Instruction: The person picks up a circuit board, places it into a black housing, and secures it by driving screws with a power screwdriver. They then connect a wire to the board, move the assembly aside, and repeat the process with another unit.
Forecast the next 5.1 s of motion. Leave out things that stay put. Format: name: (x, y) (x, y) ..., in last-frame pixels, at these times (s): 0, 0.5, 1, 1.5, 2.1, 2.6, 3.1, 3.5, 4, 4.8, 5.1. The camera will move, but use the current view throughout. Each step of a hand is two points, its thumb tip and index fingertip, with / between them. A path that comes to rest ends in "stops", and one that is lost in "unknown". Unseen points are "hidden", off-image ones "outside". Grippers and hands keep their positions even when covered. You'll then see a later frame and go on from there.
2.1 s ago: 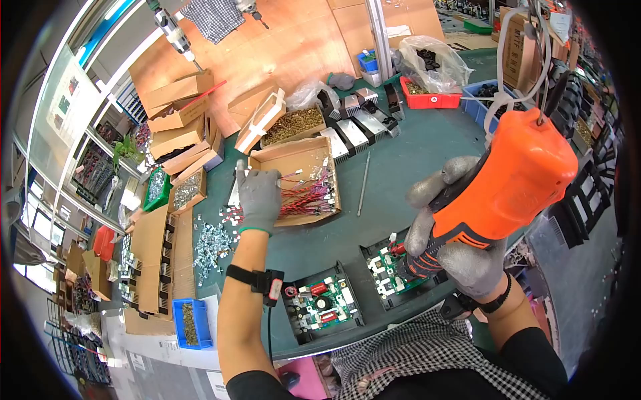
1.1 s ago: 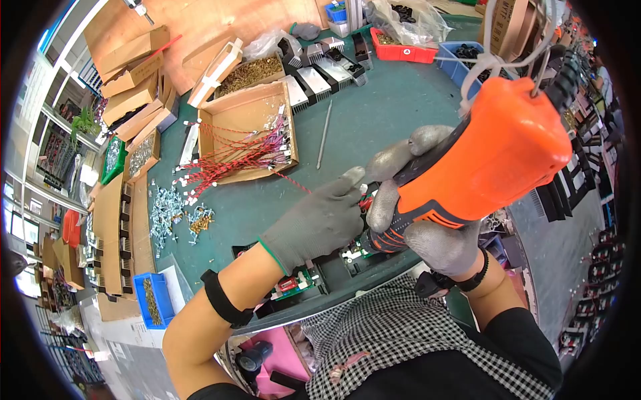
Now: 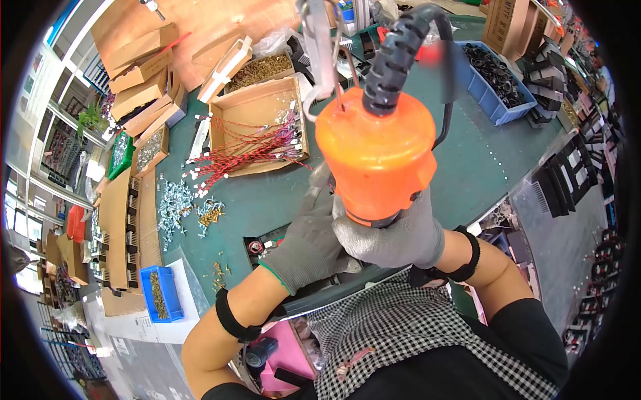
orange power screwdriver: (379, 160) (389, 149) (335, 163) (310, 160) (281, 214) (264, 202) (289, 203) (339, 185) (339, 186) (304, 195) (291, 179)
black housing with green circuit board: hidden (369, 227) (378, 239) stops
black housing with green circuit board: (270, 255) (270, 255) (270, 255) (270, 255) (275, 261) (274, 261) (272, 260) (290, 258) stops
left hand: (363, 266)/(377, 200) (334, 255)/(335, 220) (212, 231)/(207, 224) (217, 223)/(212, 220) (279, 276)/(261, 261) (282, 280)/(269, 267) (284, 273)/(261, 261) (299, 287)/(295, 268) (300, 288)/(298, 270) (237, 262)/(233, 252) (231, 246)/(228, 238)
right hand: (336, 227)/(336, 155) (338, 207)/(327, 151) (290, 243)/(301, 130) (265, 239)/(278, 119) (266, 303)/(239, 126) (238, 291)/(233, 127) (226, 285)/(233, 141) (294, 239)/(272, 172) (284, 246)/(271, 185) (276, 250)/(255, 183) (244, 245)/(254, 142)

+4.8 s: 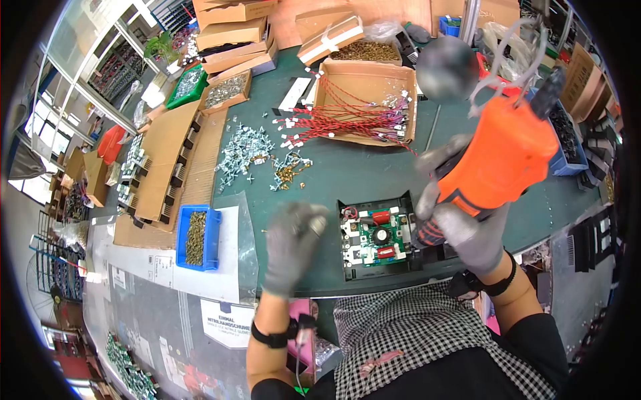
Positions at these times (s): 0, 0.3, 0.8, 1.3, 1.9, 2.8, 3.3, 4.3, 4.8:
orange power screwdriver: (491, 165) (514, 147) (529, 147) (544, 148) (576, 157) (584, 132) (584, 130) (554, 171) (490, 175)
left hand: (326, 223)/(324, 212) (308, 207)/(307, 198) (289, 210)/(284, 206) (303, 210)/(296, 202) (377, 235)/(368, 230) (411, 210)/(400, 204) (428, 208)/(427, 191) (344, 225)/(354, 226) (351, 223)/(349, 228)
right hand: (437, 210)/(446, 142) (453, 189)/(467, 109) (479, 183)/(473, 106) (527, 203)/(499, 98) (574, 216)/(543, 81) (581, 167)/(562, 76) (572, 152)/(558, 84) (556, 217)/(526, 106) (456, 222)/(443, 130)

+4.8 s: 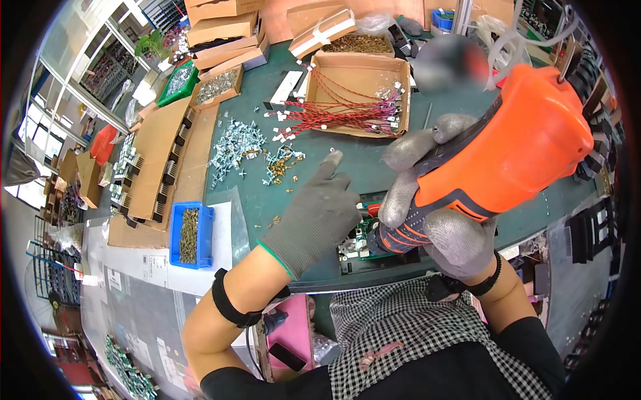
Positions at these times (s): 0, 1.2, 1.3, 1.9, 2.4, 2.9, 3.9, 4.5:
orange power screwdriver: (491, 160) (453, 179) (451, 178) (363, 159) (334, 161) (347, 161) (317, 151) (345, 154)
left hand: (346, 216)/(344, 221) (368, 209)/(371, 201) (368, 208)/(372, 198) (350, 241)/(368, 193) (351, 289)/(358, 229) (324, 249)/(311, 190) (441, 213)/(270, 69) (322, 220)/(319, 203)
right hand: (459, 208)/(440, 116) (384, 223)/(391, 140) (379, 224)/(386, 142) (312, 240)/(316, 175) (311, 223)/(323, 153) (317, 231)/(334, 150) (283, 215)/(305, 146) (310, 218)/(322, 148)

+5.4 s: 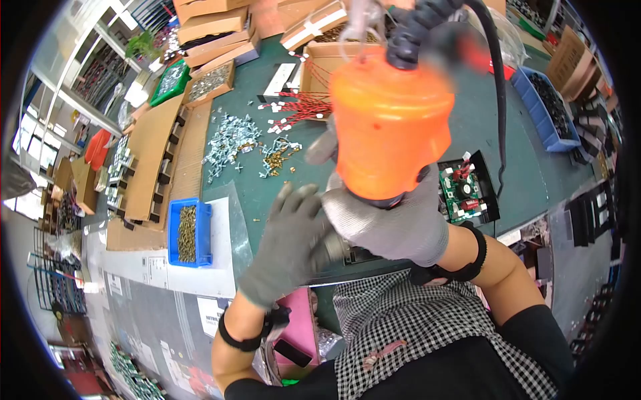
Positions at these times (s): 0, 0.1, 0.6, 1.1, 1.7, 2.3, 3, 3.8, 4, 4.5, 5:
orange power screwdriver: (389, 130) (380, 131) (343, 153) (340, 150) (511, 142) (500, 154) (551, 135) (525, 137) (583, 135) (577, 146) (572, 148)
black housing with green circuit board: (465, 191) (465, 191) (465, 191) (465, 191) (465, 191) (464, 189) (464, 188) (452, 228) (471, 188) (479, 185) (481, 183)
black housing with green circuit board: hidden hidden hidden hidden (377, 217) (378, 216) (367, 208) stops
left hand: (352, 245)/(339, 201) (357, 266)/(349, 217) (355, 267)/(355, 221) (361, 265)/(358, 219) (361, 265)/(354, 228) (369, 262)/(353, 226) (455, 250)/(450, 190) (447, 235)/(449, 188) (447, 237)/(446, 190) (446, 238)/(451, 194) (447, 237)/(453, 194)
right hand: (326, 196)/(335, 127) (319, 204)/(332, 129) (310, 218)/(314, 155) (317, 216)/(322, 146) (453, 170)/(473, 104) (428, 181)/(447, 125) (507, 157)/(523, 101) (482, 163)/(495, 107) (536, 155)/(552, 97) (545, 157)/(560, 116) (536, 156)/(552, 124)

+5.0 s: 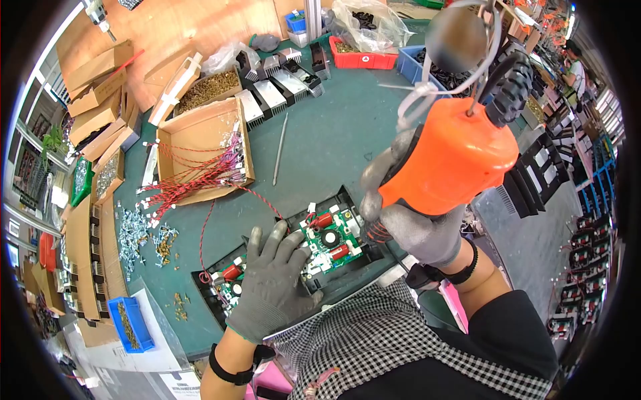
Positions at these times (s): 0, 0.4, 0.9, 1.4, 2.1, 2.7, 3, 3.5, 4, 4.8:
orange power screwdriver: (446, 165) (413, 107) (435, 125) (431, 119) (397, 91) (349, 130) (338, 134) (298, 140) (288, 175) (308, 174)
black housing with green circuit board: (327, 239) (330, 240) (324, 231) (321, 230) (308, 248) stops
black housing with green circuit board: (229, 285) (229, 285) (229, 285) (229, 285) (241, 284) (242, 287) (244, 287) (255, 294) stops
left hand: (317, 294)/(307, 251) (318, 293)/(308, 252) (318, 292)/(306, 249) (317, 292)/(305, 250) (295, 328)/(245, 277) (255, 334)/(199, 294) (253, 324)/(200, 292) (252, 331)/(210, 300) (260, 345)/(228, 313) (257, 343)/(229, 314)
right hand: (377, 200)/(390, 147) (367, 142)/(374, 83) (370, 156)/(378, 87) (355, 156)/(360, 106) (316, 158)/(313, 76) (270, 184)/(271, 113) (256, 204)/(258, 143) (196, 252)/(172, 184) (201, 260)/(172, 207) (205, 257)/(181, 197)

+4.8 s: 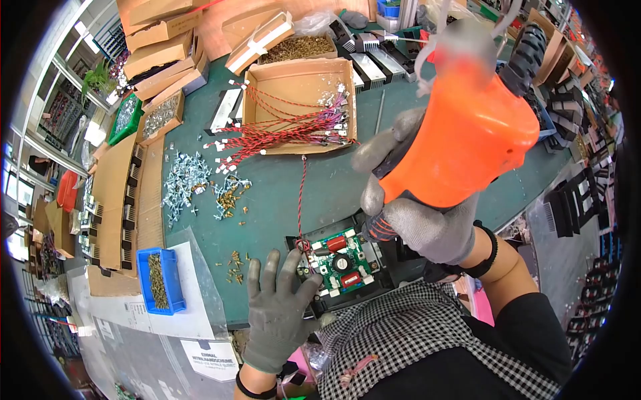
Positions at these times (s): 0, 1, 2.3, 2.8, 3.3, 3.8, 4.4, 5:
orange power screwdriver: (453, 145) (311, 148) (287, 121) (401, 46) hidden hidden hidden hidden
black housing with green circuit board: (459, 209) (459, 209) (459, 209) (437, 220) (566, 321) hidden (558, 373) (558, 373)
black housing with green circuit board: (340, 264) (337, 273) (339, 274) (358, 279) (503, 316) (568, 319) (565, 348) hidden
twisted red and black wire: hidden hidden hidden (381, 162) (543, 294) hidden hidden hidden
twisted red and black wire: (301, 196) hidden hidden hidden hidden hidden hidden (569, 352)
left hand: (338, 315)/(312, 281) (334, 314)/(316, 276) (337, 311)/(315, 272) (370, 253)/(383, 243) (534, 265)/(542, 263) (577, 299)/(579, 302) (568, 332)/(571, 337) unknown
right hand: (380, 200)/(390, 124) (257, 257)/(254, 181) (280, 228)/(287, 141) (462, 219)/(463, 200) (577, 341)/(582, 335) unknown

